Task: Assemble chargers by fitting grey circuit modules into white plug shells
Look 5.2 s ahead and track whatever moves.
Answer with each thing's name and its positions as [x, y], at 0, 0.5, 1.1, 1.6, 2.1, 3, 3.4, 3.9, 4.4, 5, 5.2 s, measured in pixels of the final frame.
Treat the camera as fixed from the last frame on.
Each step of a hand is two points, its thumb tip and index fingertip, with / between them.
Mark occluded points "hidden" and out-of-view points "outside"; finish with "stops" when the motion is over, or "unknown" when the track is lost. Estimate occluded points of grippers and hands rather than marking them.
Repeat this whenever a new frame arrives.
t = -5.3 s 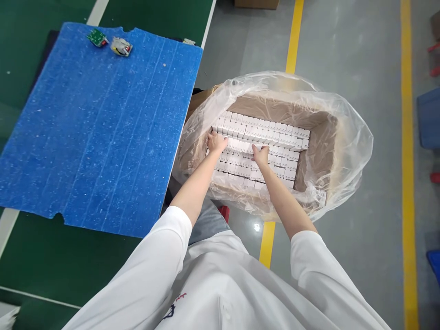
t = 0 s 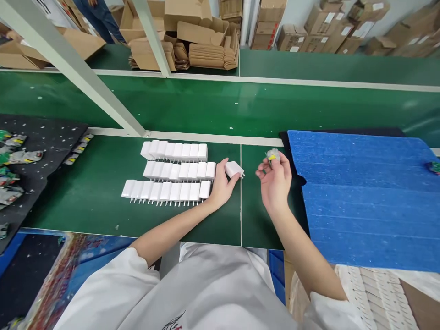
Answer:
white plug shell: [234, 170] [231, 163] [228, 163] [230, 167] [231, 166] [234, 167] [237, 168] [237, 160] [234, 160] [240, 125] [256, 111]
grey circuit module: [273, 158] [246, 160] [244, 162] [238, 166] [237, 167] [236, 170] [235, 176] [237, 169] [239, 153] [241, 138] hidden
left hand: [236, 172]/[227, 159] [233, 173]/[229, 157] [231, 174]/[223, 168] [227, 181]/[231, 164] [230, 179]/[232, 165] [235, 178]/[235, 167] [241, 183]/[241, 168] [236, 174]/[239, 165] [237, 174]/[238, 165] [220, 163]/[215, 147] [213, 161]/[209, 147]
right hand: [270, 157]/[274, 156] [243, 166]/[246, 160] [245, 163]/[245, 166] [240, 164]/[240, 169] [237, 168]/[241, 171] [234, 174]/[235, 167] [234, 173]/[231, 167] [237, 173]/[234, 161] [236, 171]/[234, 161] [239, 137]/[246, 132] [242, 121]/[249, 115]

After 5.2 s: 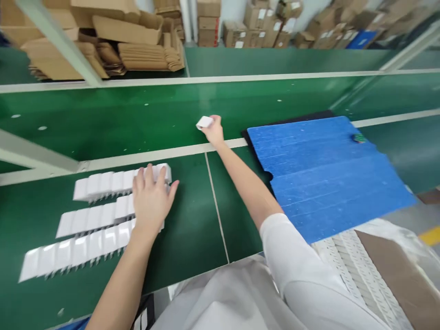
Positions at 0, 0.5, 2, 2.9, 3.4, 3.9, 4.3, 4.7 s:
white plug shell: [204, 123] [264, 134] stops
white plug shell: [165, 172] [174, 176] [204, 191] [207, 192] [207, 194] [209, 195] [218, 198] [215, 190]
grey and green circuit module: [358, 138] [358, 138] [217, 190] [219, 191] [214, 196] [215, 195] [220, 199] [216, 192]
left hand: [177, 180]/[168, 166] [180, 180]/[181, 162] [214, 199]/[202, 185] [217, 201]/[205, 186] [217, 198]/[201, 185] [213, 199]/[204, 186] [222, 209]/[221, 183] [215, 198]/[217, 179]
right hand: [200, 126]/[206, 119] [320, 129]/[324, 121] [219, 181]/[227, 184] [220, 181]/[227, 187] [217, 194]/[218, 197] [216, 190]/[217, 195] [214, 195]/[212, 188] [213, 191]/[214, 180]

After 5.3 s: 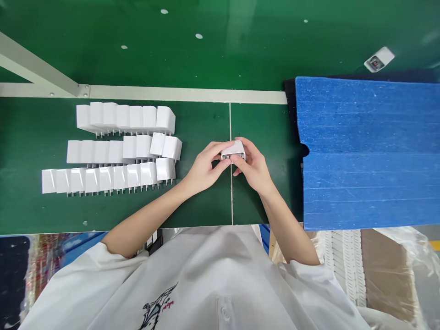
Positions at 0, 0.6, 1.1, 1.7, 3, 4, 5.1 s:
white plug shell: [233, 150] [229, 149] [236, 61] [255, 44] [255, 44] hidden hidden
blue plastic cover sheet: [375, 154] [375, 154] [375, 154] [416, 166] [408, 110] outside outside
left hand: [231, 158]/[237, 144] [231, 157]/[234, 145] [220, 144]/[223, 146] [229, 156]/[231, 158] [358, 145]/[354, 138] [369, 103]/[346, 97] [350, 82]/[342, 81]
right hand: [228, 154]/[230, 137] [228, 154]/[227, 139] [228, 72]/[241, 61] [291, 164]/[315, 136] [377, 126]/[389, 130] outside [393, 149]/[408, 132]

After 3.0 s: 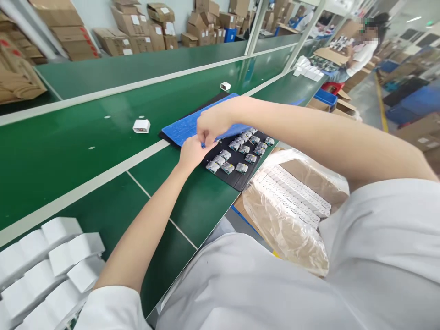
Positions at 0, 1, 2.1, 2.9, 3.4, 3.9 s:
blue plastic cover sheet: [203, 124] [223, 96] [217, 103] stops
left hand: [213, 143]/[211, 141] [197, 126]/[189, 128] [185, 122]/[182, 123] [183, 118]/[180, 120] [182, 116]/[180, 119] [182, 112]/[181, 117]
right hand: [201, 135]/[206, 133] [281, 125]/[282, 123] [237, 131]/[235, 121] [218, 144]/[208, 137] [215, 150]/[210, 147] [211, 151]/[202, 140]

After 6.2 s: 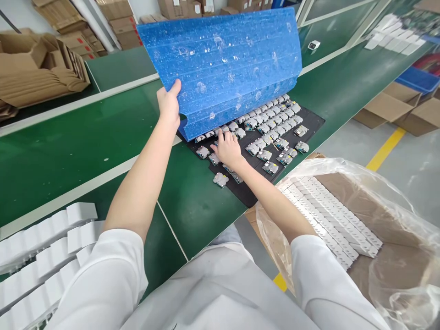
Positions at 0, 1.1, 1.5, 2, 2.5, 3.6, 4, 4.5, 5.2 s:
blue plastic cover sheet: [225, 69] [228, 53] [230, 53] [236, 44] [231, 47] [234, 53] [234, 54] [236, 44] [237, 53]
left hand: [180, 73]/[177, 76] [179, 68]/[177, 68] [179, 74]/[181, 75] [190, 59]/[182, 60] [186, 48]/[177, 51] [172, 43]/[179, 43] [173, 50]/[177, 46] [172, 38]/[175, 34] [169, 31]/[178, 30]
right hand: [211, 146]/[218, 131] [229, 126]/[225, 125] [207, 145]/[199, 138] [204, 148]/[203, 145] [194, 141]/[193, 131] [216, 128]/[216, 117] [215, 129]/[215, 122] [217, 130]/[219, 127] [199, 128]/[201, 115]

